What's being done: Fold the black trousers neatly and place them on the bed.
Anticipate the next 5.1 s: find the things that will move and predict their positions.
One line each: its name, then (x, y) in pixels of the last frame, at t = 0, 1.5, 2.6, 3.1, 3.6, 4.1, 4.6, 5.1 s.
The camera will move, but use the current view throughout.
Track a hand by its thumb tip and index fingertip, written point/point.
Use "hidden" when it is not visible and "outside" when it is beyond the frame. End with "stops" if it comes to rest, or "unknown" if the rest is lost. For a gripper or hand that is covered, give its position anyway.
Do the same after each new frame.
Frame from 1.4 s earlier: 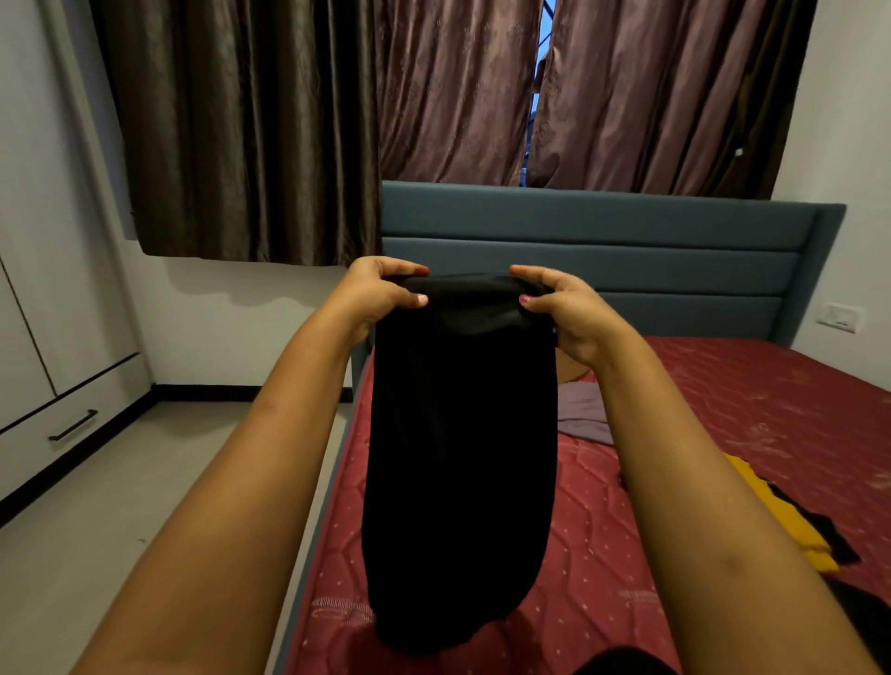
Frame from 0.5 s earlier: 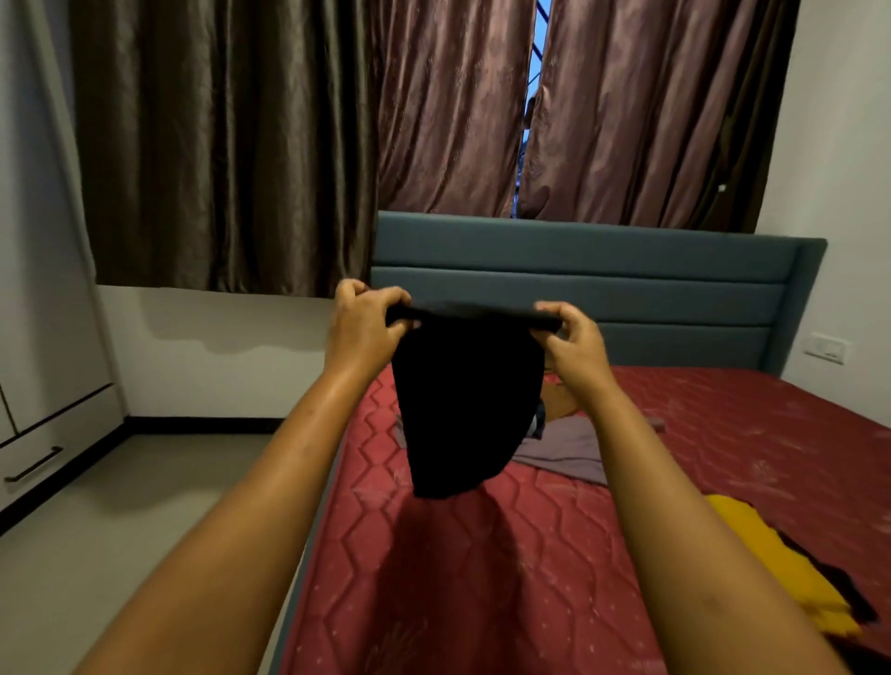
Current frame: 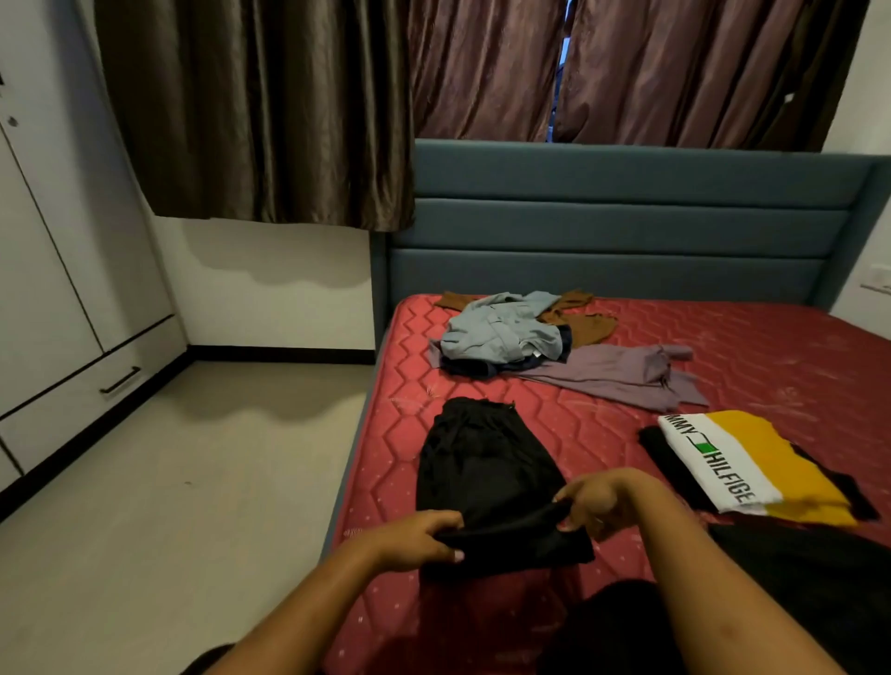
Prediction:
black trousers: (490, 487) (483, 512) (478, 473) (639, 495) (831, 522) (874, 622) (880, 619) outside
left hand: (458, 562)/(450, 548) (508, 519)/(496, 504) unknown
right hand: (567, 533)/(560, 524) (497, 480)/(541, 470) (510, 374)/(508, 365) unknown

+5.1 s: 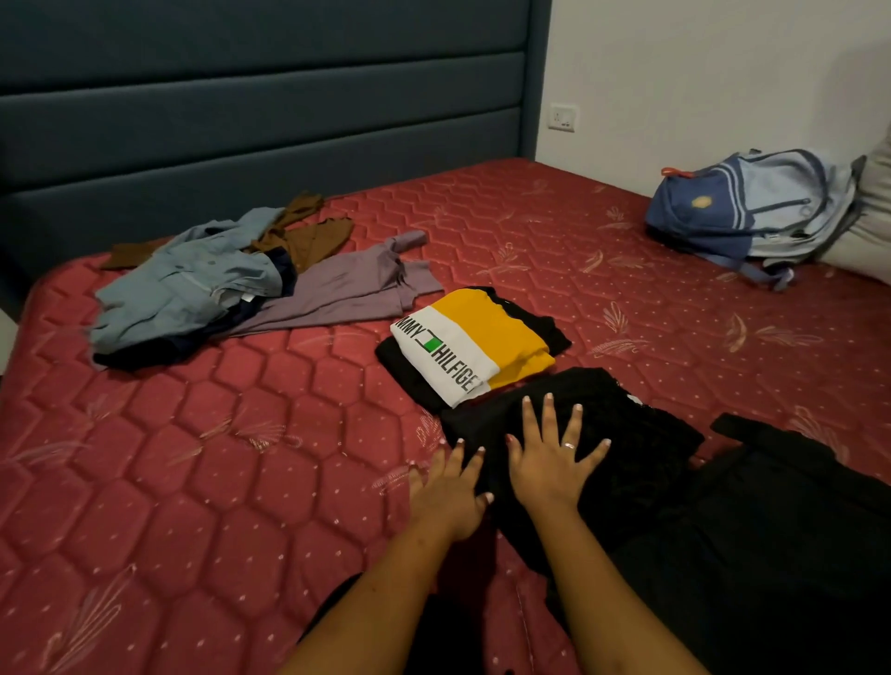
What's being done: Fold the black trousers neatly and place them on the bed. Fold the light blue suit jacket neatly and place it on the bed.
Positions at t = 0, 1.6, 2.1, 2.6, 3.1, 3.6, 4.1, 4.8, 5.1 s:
black trousers: (578, 452) hidden hidden (522, 425) stops
light blue suit trousers: (184, 285) (175, 294) (112, 430) (94, 526) (55, 575) (90, 578) (66, 583) (29, 593) outside
left hand: (482, 486)/(470, 440) (130, 428)/(130, 422) (220, 574)/(201, 546) outside outside outside (37, 646)/(67, 648) outside outside
right hand: (502, 432)/(523, 392) (142, 376)/(152, 373) outside outside/(103, 627) outside outside/(133, 670) outside outside/(66, 640) outside/(33, 452)

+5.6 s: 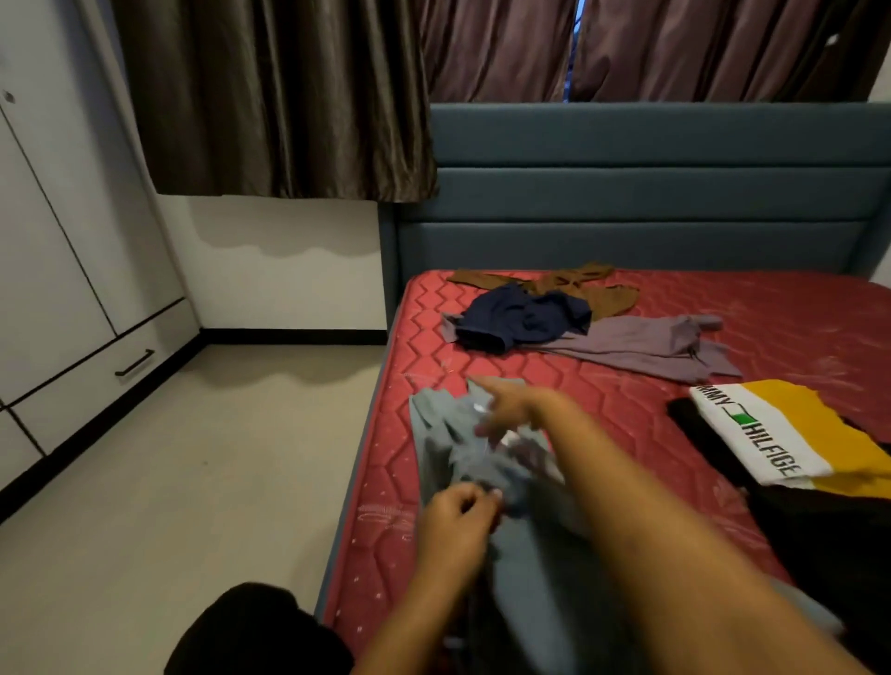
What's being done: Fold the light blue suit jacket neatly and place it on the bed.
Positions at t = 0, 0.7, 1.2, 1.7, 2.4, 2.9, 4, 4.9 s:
light blue suit trousers: (515, 515) (492, 529) (490, 524) (493, 555) (488, 552) (490, 533) (497, 557) (469, 543)
left hand: (492, 503)/(488, 530) (451, 524)/(452, 520) (409, 559)/(423, 547) (452, 513)/(440, 512) (447, 509)/(434, 506) (461, 506)/(444, 491) (451, 501)/(464, 460) (453, 500)/(449, 493)
right hand: (478, 440)/(473, 388) (512, 501)/(498, 491) (542, 497)/(533, 469) (471, 526)/(456, 504) (461, 502)/(463, 508) (511, 478)/(506, 475) (500, 532)/(492, 493) (459, 521)/(446, 520)

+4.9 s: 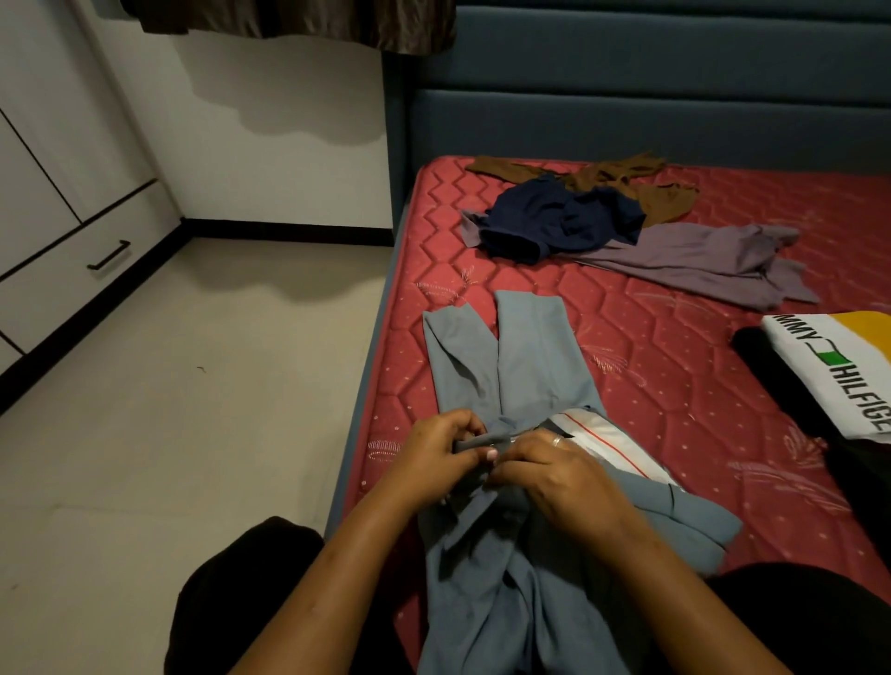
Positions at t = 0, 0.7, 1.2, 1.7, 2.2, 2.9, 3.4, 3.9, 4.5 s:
left hand: (491, 451)/(487, 444) (507, 467)/(510, 458) (505, 457)/(509, 454) (503, 458)/(502, 468) (492, 450)/(478, 447) (479, 462)/(493, 431) (481, 456)/(496, 437) (494, 446)/(503, 422) (501, 442)/(505, 423)
right hand: (503, 483)/(484, 478) (512, 485)/(523, 474) (516, 471)/(513, 458) (525, 459)/(510, 449) (545, 440)/(544, 432) (509, 472)/(495, 461) (513, 466)/(498, 447) (511, 462)/(504, 458) (504, 464)/(501, 461)

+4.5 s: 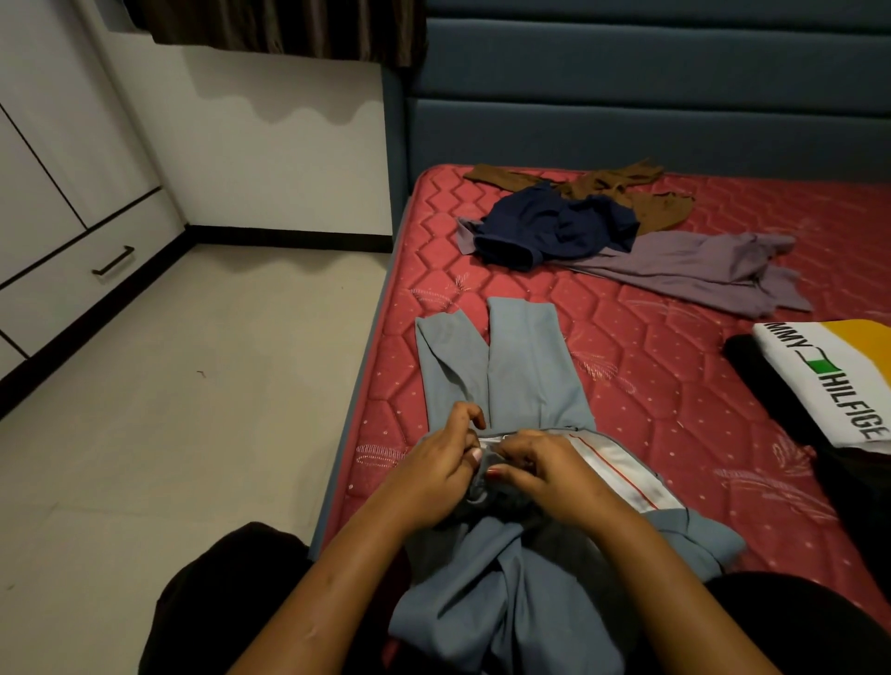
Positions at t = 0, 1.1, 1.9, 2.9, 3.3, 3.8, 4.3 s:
light blue suit trousers: (501, 522) (522, 591) (482, 515) (531, 279) outside (536, 358) (532, 359)
left hand: (483, 446)/(486, 427) (481, 488)/(473, 474) (334, 439)/(332, 414) (394, 128)/(401, 129) outside (419, 467)/(409, 463) (408, 472)/(406, 434)
right hand: (486, 468)/(484, 466) (468, 556)/(451, 502) (582, 516)/(570, 479) (711, 121)/(703, 100) outside (568, 505)/(615, 444) (578, 482)/(558, 435)

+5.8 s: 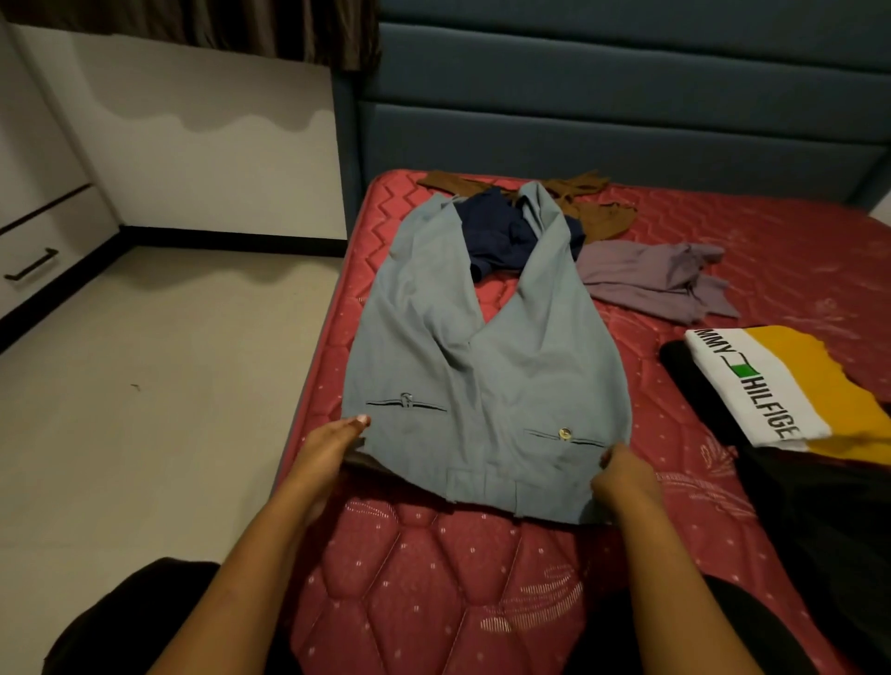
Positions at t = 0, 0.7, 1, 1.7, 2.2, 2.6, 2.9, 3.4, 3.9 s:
light blue suit trousers: (484, 383) (473, 387) (472, 383) (451, 344) (443, 344) (444, 345) (447, 343) (452, 387) (382, 506)
left hand: (364, 428)/(373, 418) (361, 474)/(358, 441) (366, 436)/(335, 408) (435, 431)/(431, 405) (424, 439)/(425, 424) (426, 419)/(429, 438) (421, 431)/(423, 435) (406, 507)/(423, 486) (278, 507)/(313, 471)
right hand: (607, 481)/(602, 459) (581, 503)/(584, 477) (569, 452)/(579, 423) (443, 427)/(449, 416) (436, 432)/(438, 428) (423, 448)/(427, 450) (412, 473)/(430, 445) (441, 502)/(398, 448) (443, 487)/(418, 462)

